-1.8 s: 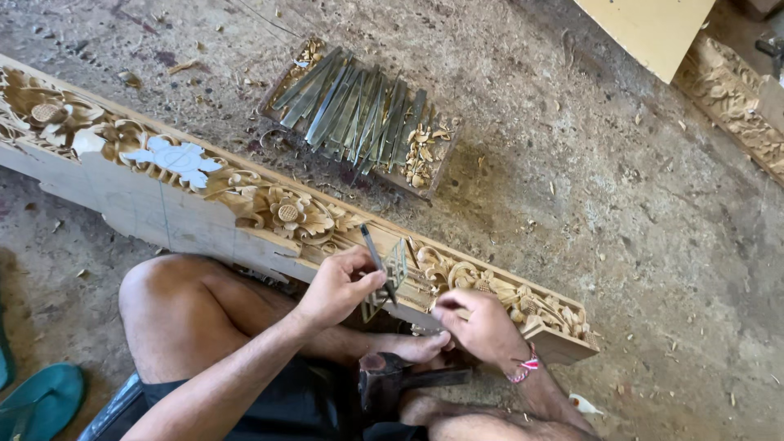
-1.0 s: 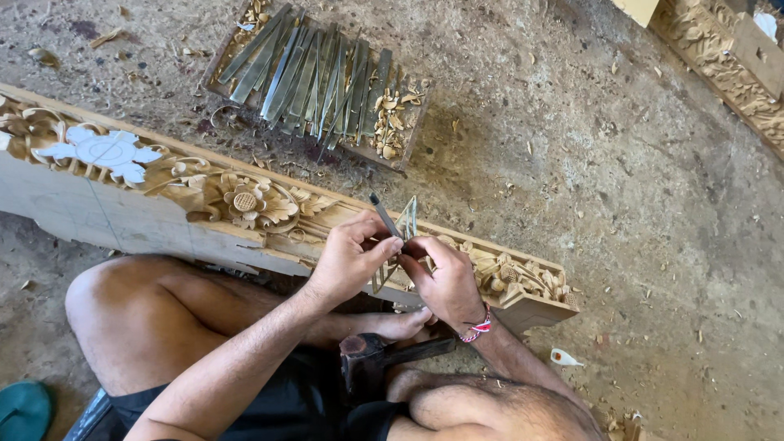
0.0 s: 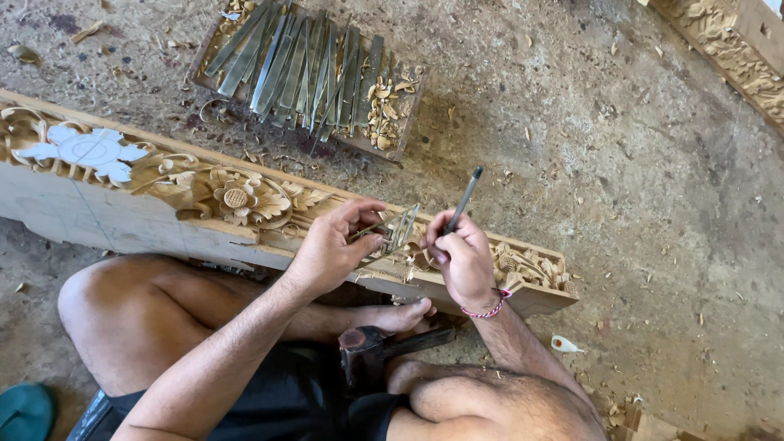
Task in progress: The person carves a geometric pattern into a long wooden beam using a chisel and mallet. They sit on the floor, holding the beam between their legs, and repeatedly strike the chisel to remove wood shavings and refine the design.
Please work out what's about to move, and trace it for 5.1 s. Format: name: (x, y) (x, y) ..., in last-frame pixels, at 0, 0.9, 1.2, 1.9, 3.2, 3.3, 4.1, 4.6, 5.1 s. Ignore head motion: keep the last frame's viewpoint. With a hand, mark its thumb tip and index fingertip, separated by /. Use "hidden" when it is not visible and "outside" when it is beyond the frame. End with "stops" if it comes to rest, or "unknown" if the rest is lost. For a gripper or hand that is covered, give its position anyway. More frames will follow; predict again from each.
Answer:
dark grey pen: (459, 208) (461, 213) (450, 218) (445, 215) (410, 206) (410, 206) (435, 204) (429, 208) (425, 206)
yellow geometric pattern stencil: (394, 235) (404, 217) (393, 217) (378, 209) (349, 216) (352, 218) (360, 213) (364, 256) (359, 253)
left hand: (380, 238)/(384, 203) (362, 216)/(366, 185) (353, 202)/(358, 174) (328, 210)/(333, 187) (323, 215)/(324, 187) (327, 212)/(333, 191) (339, 200)/(348, 200) (371, 236)/(371, 245) (377, 228)/(385, 237)
right hand: (434, 238)/(436, 229) (433, 216)/(432, 224) (420, 223)/(421, 232) (417, 224)/(411, 226) (389, 219)/(384, 224) (389, 219)/(386, 223) (414, 216)/(402, 214) (398, 229)/(401, 197) (399, 224)/(399, 218)

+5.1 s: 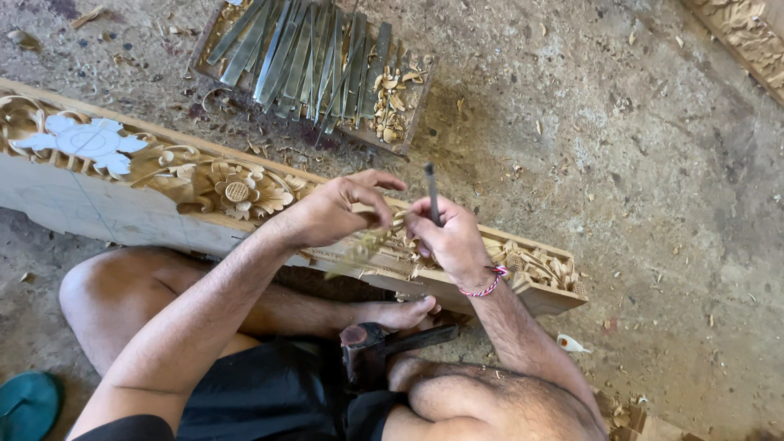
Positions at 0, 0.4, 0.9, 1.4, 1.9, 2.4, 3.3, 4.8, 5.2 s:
dark grey pen: (434, 200) (428, 201) (387, 209) (401, 211) (413, 225) (382, 260) (376, 257) (417, 231) (395, 245)
yellow geometric pattern stencil: (365, 247) (368, 215) (361, 209) (361, 213) (364, 213) (365, 212) (355, 208) (379, 216) (376, 214)
left hand: (383, 221)/(392, 231) (341, 205)/(358, 178) (337, 199)/(351, 183) (337, 197)/(348, 183) (343, 197)/(352, 185) (350, 196)/(355, 186) (326, 196)/(326, 189) (368, 224)/(367, 211) (367, 224)/(367, 211)
right hand: (406, 218)/(406, 211) (410, 214)/(410, 217) (395, 226)/(399, 233) (418, 215)/(405, 207) (417, 214)/(406, 207) (397, 233)/(382, 233) (401, 236)/(382, 226) (419, 215)/(411, 210) (399, 228)/(395, 217)

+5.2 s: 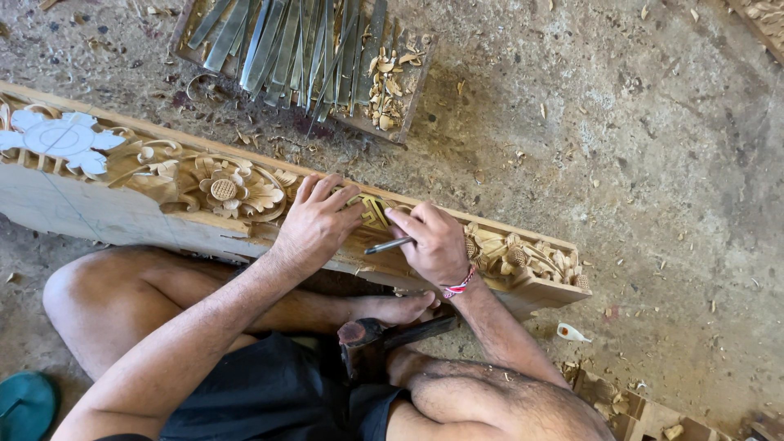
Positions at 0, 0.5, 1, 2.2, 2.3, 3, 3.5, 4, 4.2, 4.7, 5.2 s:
dark grey pen: (390, 244) (378, 251) (378, 252) (379, 255) (379, 254) (401, 213) (386, 205) stops
right hand: (395, 225)/(389, 214) (386, 227)/(386, 217) (387, 226)/(386, 217) (390, 223)/(388, 220) (390, 224)/(388, 222) (390, 214)/(397, 192) stops

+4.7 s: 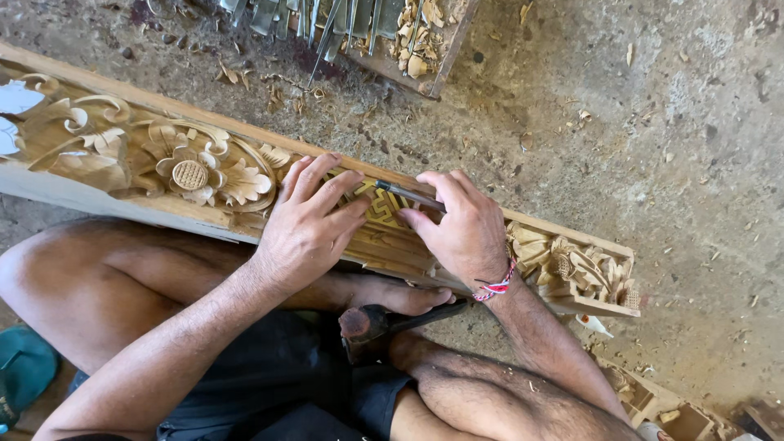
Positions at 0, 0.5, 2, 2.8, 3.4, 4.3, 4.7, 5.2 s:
dark grey pen: (410, 195) (411, 195) (441, 186) (407, 200) (463, 180) (534, 213) (451, 230) (440, 222)
left hand: (365, 212)/(369, 199) (365, 210)/(368, 201) (349, 223)/(379, 211) (353, 227)/(382, 210) (346, 224)/(381, 212) (365, 220)/(381, 208) (367, 220)/(380, 209) (365, 217)/(381, 198)
right hand: (401, 212)/(419, 178) (404, 213)/(418, 180) (418, 195)/(436, 175) (401, 210)/(422, 177) (435, 188)/(447, 176) (509, 201)/(486, 208) (416, 213)/(420, 205) (407, 203)/(408, 199)

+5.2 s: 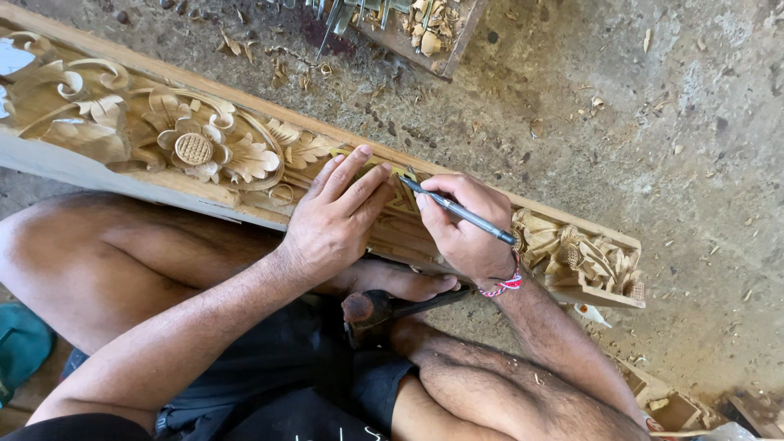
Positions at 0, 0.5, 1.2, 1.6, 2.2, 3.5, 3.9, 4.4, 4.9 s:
dark grey pen: (457, 209) (452, 214) (463, 207) (464, 197) (457, 209) (458, 215) (465, 221) stops
right hand: (423, 188)/(424, 185) (415, 192)/(413, 190) (427, 188)/(427, 185) (427, 182)/(425, 175) (424, 187)/(420, 188) (425, 196)/(422, 197) (428, 204)/(425, 207) stops

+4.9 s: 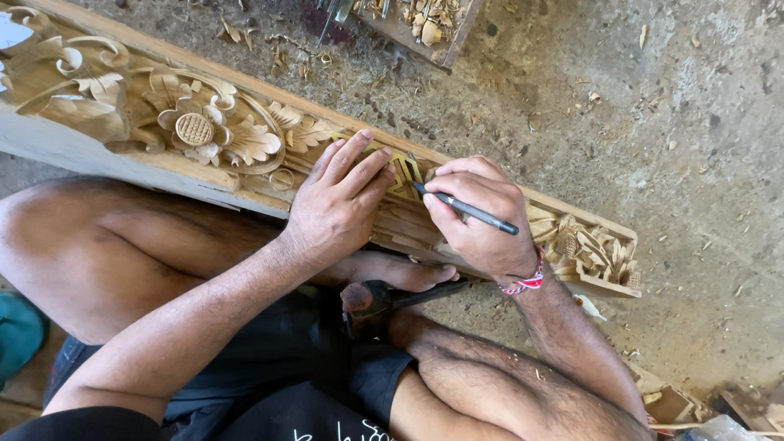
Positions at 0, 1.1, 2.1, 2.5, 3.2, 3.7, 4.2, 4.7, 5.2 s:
left hand: (380, 186)/(394, 172) (382, 188)/(394, 171) (379, 188)/(394, 171) (376, 191)/(397, 177) (379, 189)/(397, 178) (400, 189)/(398, 177) (401, 185)/(397, 177) (392, 187)/(397, 177) (391, 186)/(397, 177)

